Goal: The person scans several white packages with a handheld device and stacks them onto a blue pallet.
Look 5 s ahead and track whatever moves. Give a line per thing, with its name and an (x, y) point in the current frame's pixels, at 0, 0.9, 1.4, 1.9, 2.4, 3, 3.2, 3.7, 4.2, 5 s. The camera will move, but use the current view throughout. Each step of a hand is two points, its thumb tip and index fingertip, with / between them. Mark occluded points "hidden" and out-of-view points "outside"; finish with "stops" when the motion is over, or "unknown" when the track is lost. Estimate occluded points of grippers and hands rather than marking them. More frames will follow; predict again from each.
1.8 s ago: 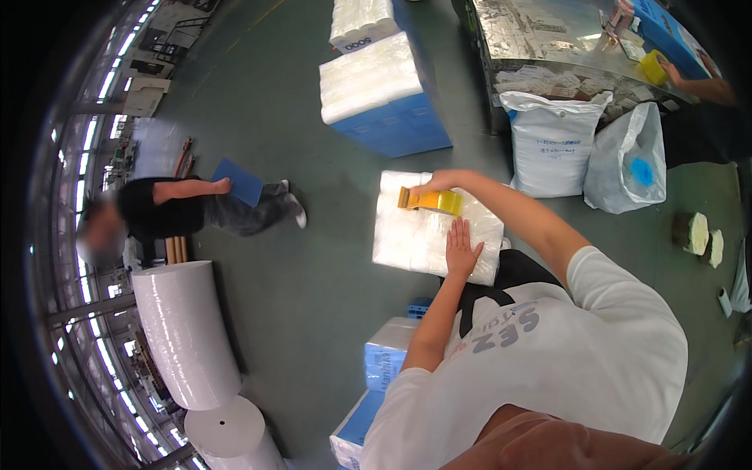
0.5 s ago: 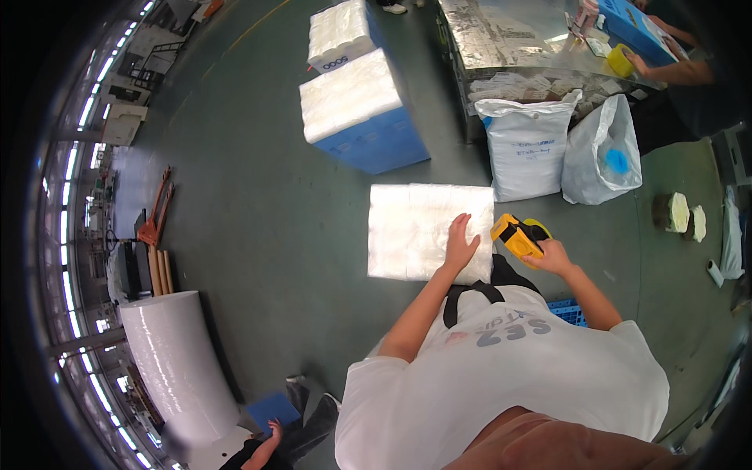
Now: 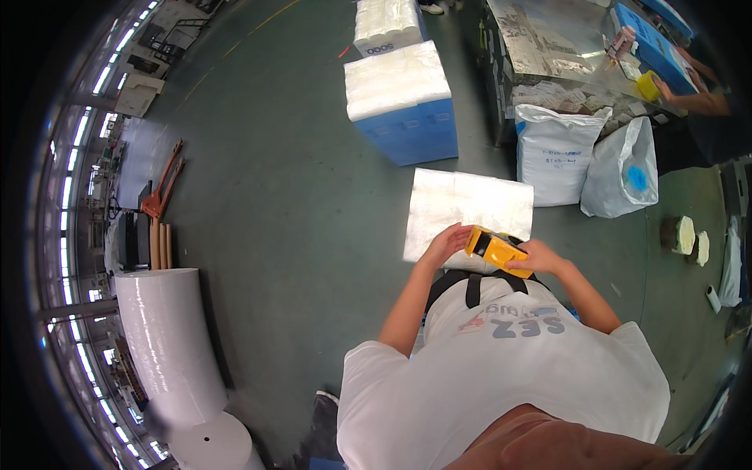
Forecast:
yellow tape dispenser: (498, 251) (477, 228) (527, 238) (553, 249) (556, 257) (482, 255) (458, 259) (467, 256) (552, 271) (568, 258)
left hand: (463, 227)/(475, 228) (417, 220)/(407, 220) (438, 210)/(417, 201) (508, 259)/(513, 236) (526, 239)/(527, 220) (451, 235)/(458, 236) (432, 238)/(433, 239) (423, 237)/(406, 238) (432, 233)/(411, 223) (495, 239)/(487, 211)
right hand: (508, 267)/(519, 261) (477, 230)/(494, 237) (528, 243)/(539, 247) (539, 255)/(551, 254) (556, 276)/(568, 273) (493, 264)/(503, 259) (467, 263)/(483, 259) (468, 259)/(488, 258) (551, 273)/(560, 279) (561, 260)/(567, 265)

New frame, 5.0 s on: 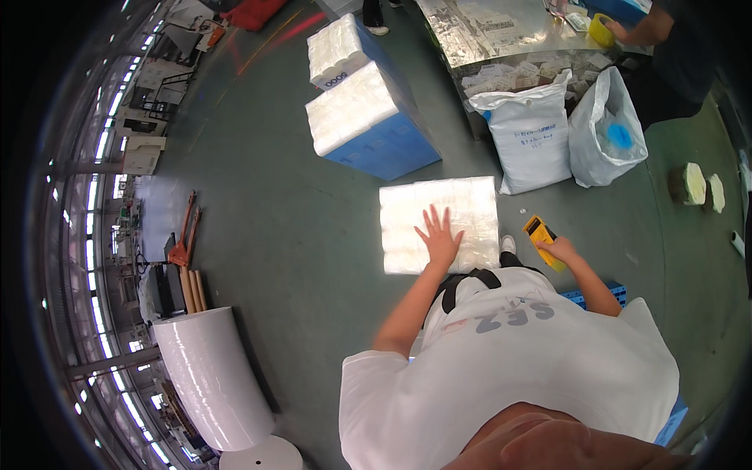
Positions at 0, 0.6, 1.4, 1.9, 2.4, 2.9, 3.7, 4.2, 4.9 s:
yellow tape dispenser: (544, 242) (476, 216) (429, 236) (369, 240) (342, 137) (323, 109) stops
blue and white toilet paper bundle: (439, 224) (435, 223) (429, 231) (426, 232) (440, 219) (446, 227) (445, 229) (445, 225) (439, 231)
left hand: (463, 238)/(448, 214) (438, 242)/(421, 228) (394, 272)/(400, 264) (373, 247)/(380, 240) (344, 146)/(340, 140) (332, 112)/(322, 105) (394, 197)/(399, 181) (397, 194)/(395, 188) (377, 220)/(386, 212)
right hand: (537, 245)/(549, 248) (475, 242)/(483, 228) (425, 259)/(444, 249) (375, 268)/(388, 250) (434, 242)/(443, 233) (430, 279)/(436, 280) (452, 264)/(450, 274) (462, 262)/(463, 266) (455, 274)/(467, 275)

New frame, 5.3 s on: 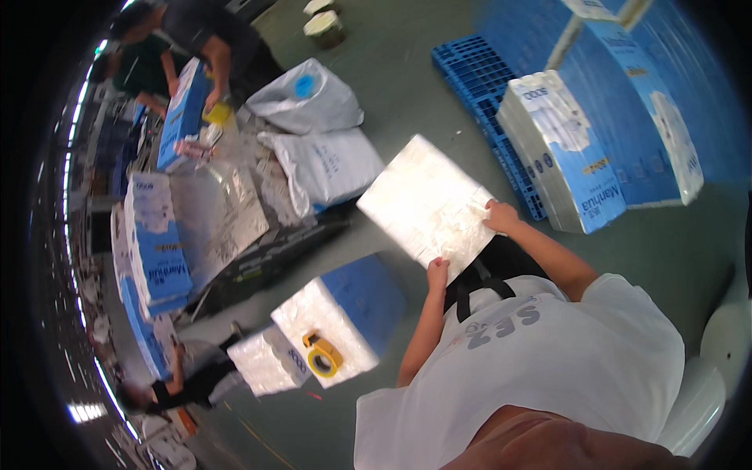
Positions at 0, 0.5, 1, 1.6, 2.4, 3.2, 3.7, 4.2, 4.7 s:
blue and white toilet paper bundle: (428, 206) (437, 209) (451, 230) (526, 282) (611, 331) (656, 291) (654, 185) (624, 183) (624, 171)
left hand: (450, 260)/(443, 258) (449, 256)/(454, 258) (453, 270)/(458, 273) (510, 327)/(509, 332) (595, 346)/(588, 349) (651, 314)/(643, 325) (608, 114)/(613, 122) (570, 143)/(556, 149) (583, 130)/(569, 122)
right hand: (489, 222)/(492, 209) (476, 219)/(482, 229) (491, 246)/(497, 256) (547, 322)/(545, 330) (596, 368)/(588, 372) (667, 332)/(662, 345) (666, 117)/(667, 121) (675, 295)/(670, 301) (661, 271)/(652, 267)

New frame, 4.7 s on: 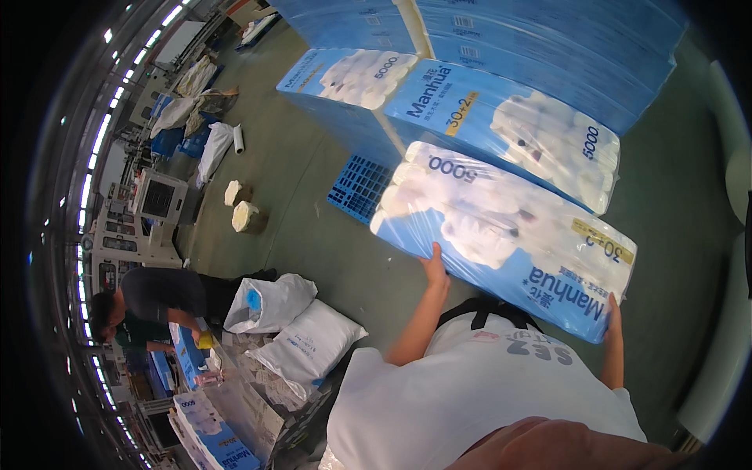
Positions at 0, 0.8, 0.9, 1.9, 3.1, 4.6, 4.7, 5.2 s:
blue and white toilet paper bundle: (505, 239) (460, 224) stops
blue and white toilet paper bundle: outside outside outside outside outside (371, 451) (375, 446) (368, 440)
left hand: (434, 245)/(422, 241) (408, 258)/(416, 259) (415, 274)/(426, 276) (536, 414)/(537, 413) outside (340, 430)/(338, 420) (343, 418)/(343, 407) (331, 441)/(323, 435)
right hand: (610, 294)/(600, 292) (584, 258)/(601, 252) (589, 255)/(610, 244) (475, 394)/(470, 389) (367, 440)/(362, 437) (429, 462)/(435, 462) (421, 468)/(425, 467) (389, 407)/(391, 404)

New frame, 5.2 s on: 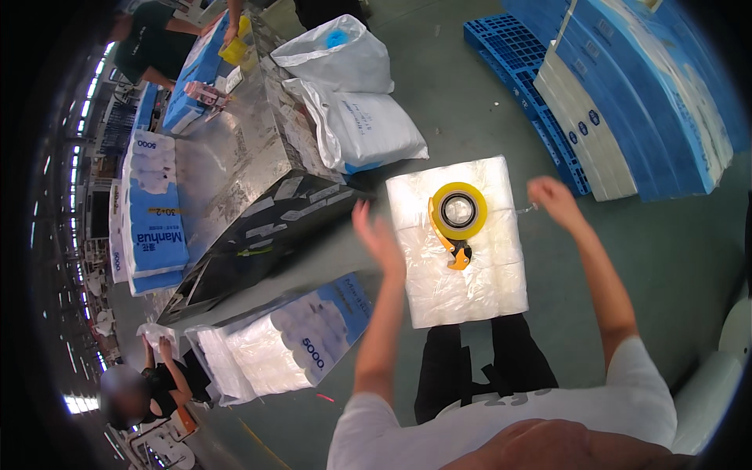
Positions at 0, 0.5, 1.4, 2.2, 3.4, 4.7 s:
blue and white toilet paper bundle: (457, 241) (466, 251) (576, 201) (545, 196) stops
left hand: (382, 219)/(368, 206) (488, 322)/(472, 312) (574, 142)/(570, 132) (394, 373)/(400, 374) (316, 371)/(309, 375) (320, 373)/(322, 367)
right hand: (534, 191)/(532, 191) (488, 175)/(498, 180) (549, 273)/(543, 270) (439, 317)/(439, 305) (266, 328)/(266, 324) (274, 321)/(265, 315)

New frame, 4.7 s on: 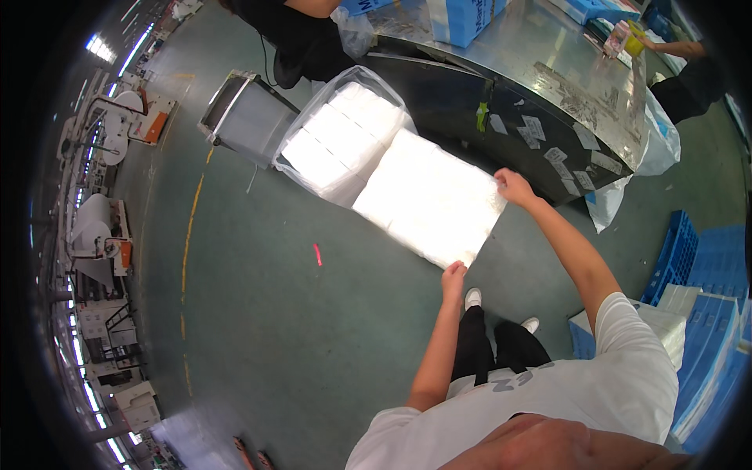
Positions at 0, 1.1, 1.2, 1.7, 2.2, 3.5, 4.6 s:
blue and white toilet paper bundle: (430, 200) (428, 211) (436, 214) (538, 260) (620, 305) hidden (623, 300)
left hand: (465, 267)/(461, 262) (444, 261)/(447, 264) (447, 266)/(451, 267) (548, 318)/(549, 319) (595, 333)/(594, 332) (308, 201)/(303, 218) (293, 199)/(293, 197)
right hand: (498, 190)/(496, 175) (483, 219)/(487, 227) (495, 228)/(496, 237) (594, 286)/(590, 293) (622, 357)/(612, 360) (419, 129)/(430, 124) (409, 89)/(398, 98)

